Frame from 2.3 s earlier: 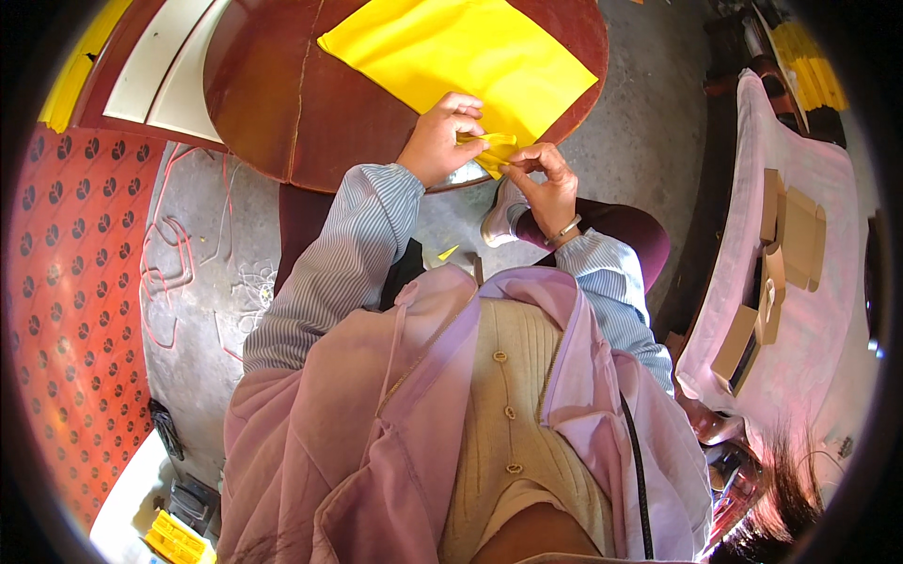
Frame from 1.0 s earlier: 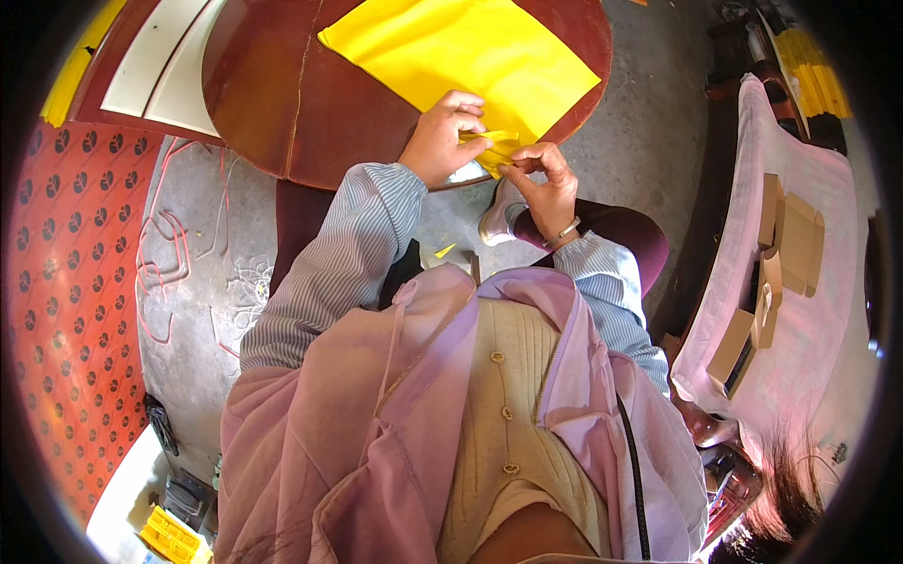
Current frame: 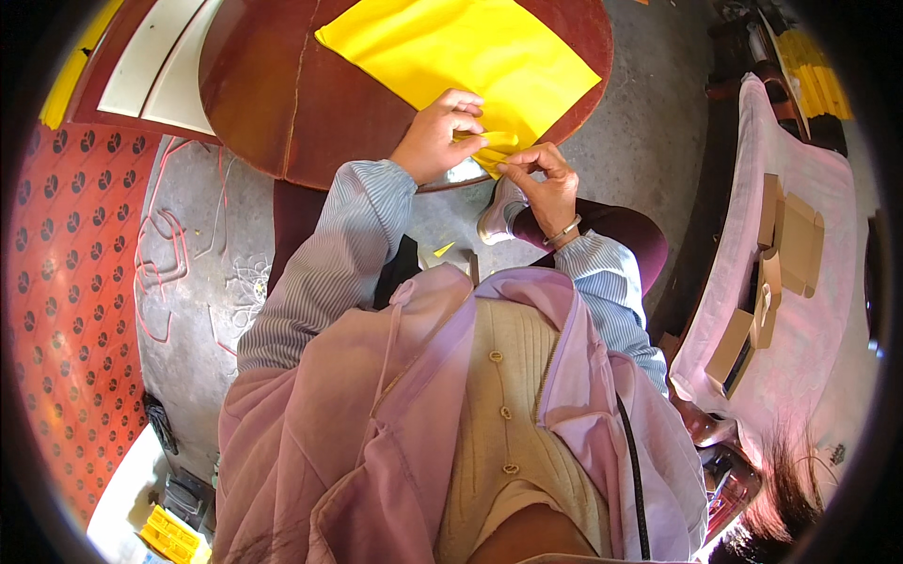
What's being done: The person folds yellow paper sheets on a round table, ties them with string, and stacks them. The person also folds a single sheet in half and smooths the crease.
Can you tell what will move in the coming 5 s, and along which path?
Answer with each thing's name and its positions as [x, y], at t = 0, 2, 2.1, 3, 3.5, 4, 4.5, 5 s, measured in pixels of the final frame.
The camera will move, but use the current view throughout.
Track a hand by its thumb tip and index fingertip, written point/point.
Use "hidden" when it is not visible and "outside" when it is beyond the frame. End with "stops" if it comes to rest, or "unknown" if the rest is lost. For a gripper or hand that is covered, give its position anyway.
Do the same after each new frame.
yellow paper sheets (thin bunch): [459, 61] [463, 68] [463, 67] [463, 66] [465, 59] [446, 53] [437, 64] [439, 55]
flat stack of yellow paper: [459, 65] [463, 72] [463, 72] [463, 70] [465, 63] [446, 57] [437, 69] [431, 121]
left hand: [483, 142]/[478, 135] [471, 148]/[472, 140] [471, 148]/[472, 140] [475, 154]/[474, 141] [473, 155]/[478, 140] [501, 158]/[503, 142] [451, 116]/[456, 100] [318, 65]/[317, 30]
right hand: [502, 169]/[510, 160] [503, 166]/[508, 158] [503, 166]/[508, 158] [509, 161]/[509, 157] [509, 166]/[516, 143] [531, 155]/[522, 135] [546, 152]/[530, 135] [564, 116]/[562, 113]

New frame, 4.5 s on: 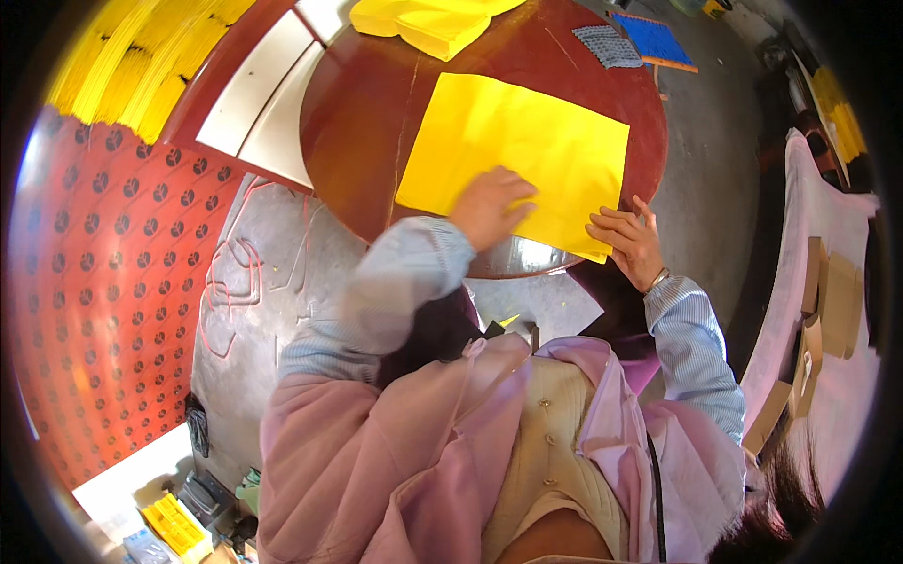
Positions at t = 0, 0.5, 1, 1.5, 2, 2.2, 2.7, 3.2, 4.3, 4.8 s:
yellow paper sheets (thin bunch): [516, 158] [518, 150] [524, 146] [525, 148] [525, 145] [525, 145] [531, 140] [525, 142] [532, 140] [496, 195]
flat stack of yellow paper: [516, 164] [510, 212] stops
left hand: [528, 209]/[532, 194] [413, 149]/[410, 112] [427, 157]/[397, 111] [427, 155]/[400, 105] [425, 149]/[421, 96] [449, 163]/[472, 141] [502, 173]/[490, 130] [462, 163]/[444, 122] [486, 152]/[477, 135] [484, 148]/[520, 149]
right hand: [606, 242]/[593, 227] [623, 209]/[622, 205] [607, 204]/[620, 190] [597, 211]/[624, 188] [592, 207]/[620, 180] [593, 206]/[618, 177] [545, 176]/[562, 138] [586, 193]/[599, 166] [603, 185]/[619, 154] [565, 175]/[575, 133]

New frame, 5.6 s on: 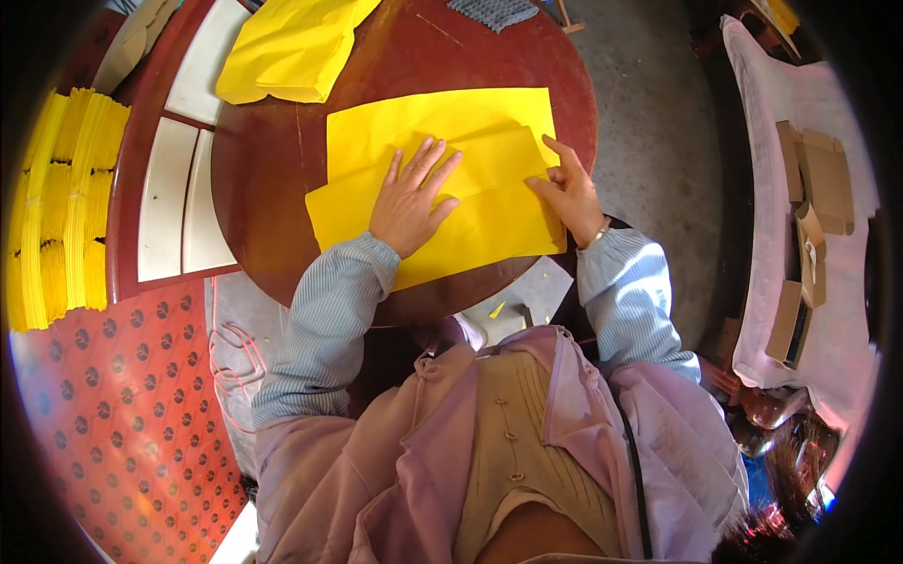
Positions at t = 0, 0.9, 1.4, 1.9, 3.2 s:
yellow paper sheets (thin bunch): [444, 211] [431, 217] [431, 221] [424, 197] [425, 189]
left hand: [453, 200]/[457, 154] [459, 204]/[464, 157] [337, 275]/[349, 246] [351, 272]/[328, 217] [341, 250]/[298, 217]
right hand: [530, 184]/[542, 146] [533, 205]/[510, 181] [535, 224]/[515, 191] [543, 183]/[529, 173] [550, 176]/[545, 166]

